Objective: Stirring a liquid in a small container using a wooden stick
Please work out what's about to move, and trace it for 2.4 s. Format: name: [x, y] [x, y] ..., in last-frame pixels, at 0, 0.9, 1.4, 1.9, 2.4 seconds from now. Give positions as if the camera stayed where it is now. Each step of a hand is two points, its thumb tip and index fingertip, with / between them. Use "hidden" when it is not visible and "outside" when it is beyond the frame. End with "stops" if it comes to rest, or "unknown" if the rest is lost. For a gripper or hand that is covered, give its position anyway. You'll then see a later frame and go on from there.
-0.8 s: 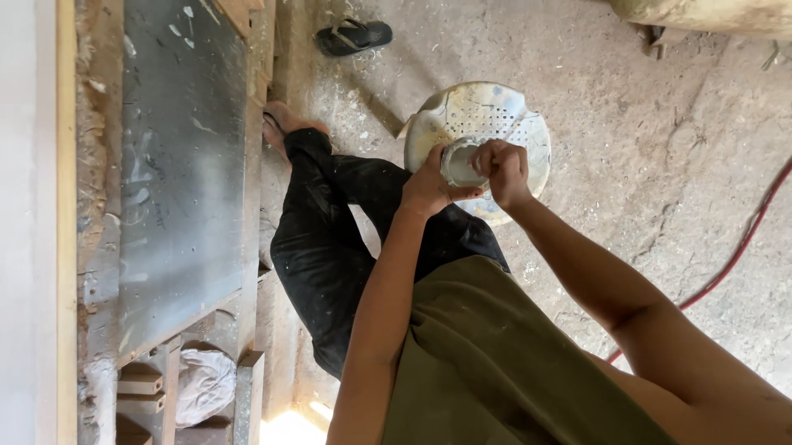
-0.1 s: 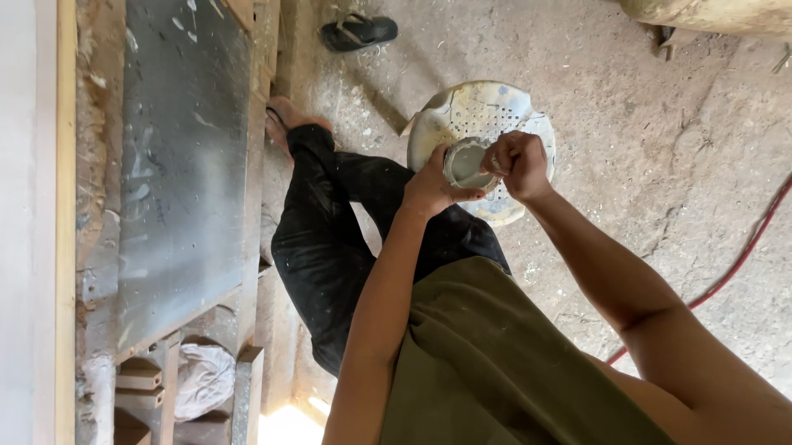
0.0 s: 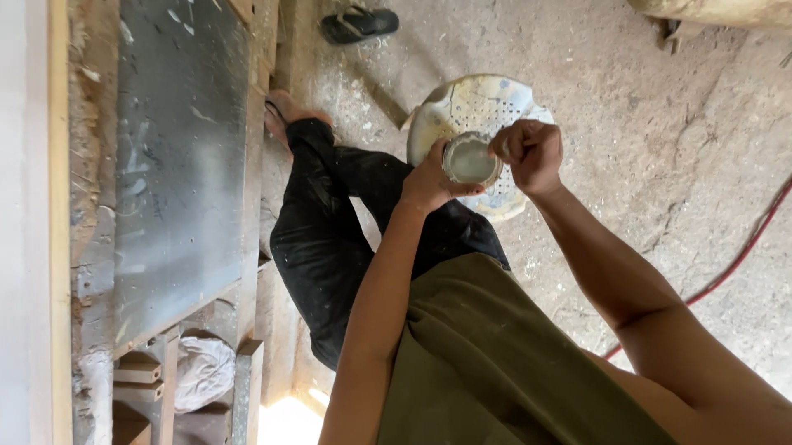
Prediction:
small wooden stirring stick: [495, 152] [472, 149] [472, 147] hidden hidden
left hand: [487, 187]/[449, 137] [486, 185]/[451, 131] [477, 188]/[435, 140] [351, 199]/[353, 209] [347, 238]/[351, 254]
right hand: [532, 131]/[529, 156] [495, 124]/[496, 155] [506, 137]/[498, 158] [493, 220]/[475, 156] [456, 187]/[447, 122]

